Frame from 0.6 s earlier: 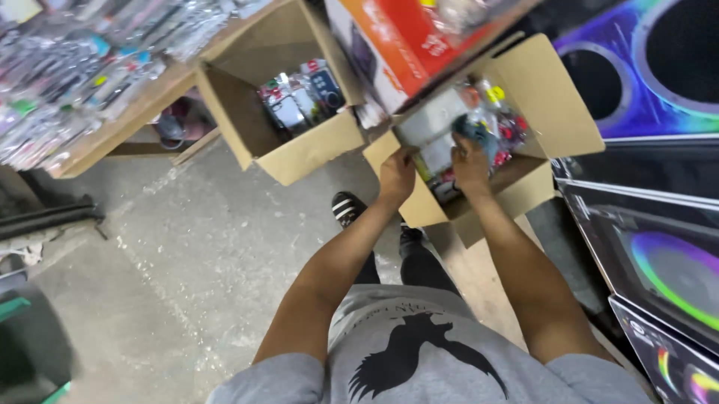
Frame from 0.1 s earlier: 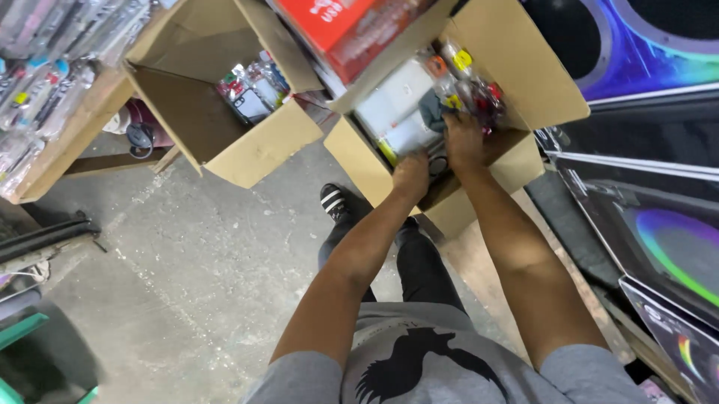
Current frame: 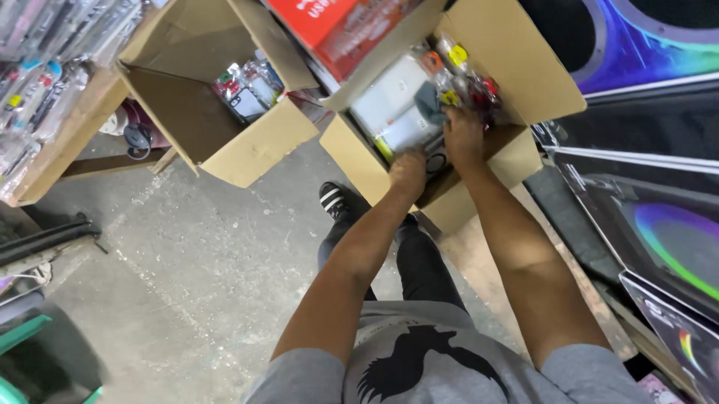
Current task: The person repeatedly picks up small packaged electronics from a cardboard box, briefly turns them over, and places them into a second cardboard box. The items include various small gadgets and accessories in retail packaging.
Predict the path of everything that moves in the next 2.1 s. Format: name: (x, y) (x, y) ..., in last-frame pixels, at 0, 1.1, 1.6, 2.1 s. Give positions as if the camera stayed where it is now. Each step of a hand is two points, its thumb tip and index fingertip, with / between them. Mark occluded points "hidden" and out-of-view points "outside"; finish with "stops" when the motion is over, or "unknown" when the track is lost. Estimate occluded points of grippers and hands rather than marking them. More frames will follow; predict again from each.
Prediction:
packaged phone case with ring: (434, 160) (423, 155) (420, 165) (405, 173)
blue-gray cloth: (429, 102) (440, 87) (428, 123) (414, 100)
left hand: (417, 152)/(414, 154) (405, 163)/(407, 141) (405, 130)/(416, 132) (393, 151)/(411, 157)
right hand: (446, 122)/(445, 108) (435, 114)/(436, 91) (430, 153)/(435, 135) (428, 126)/(421, 102)

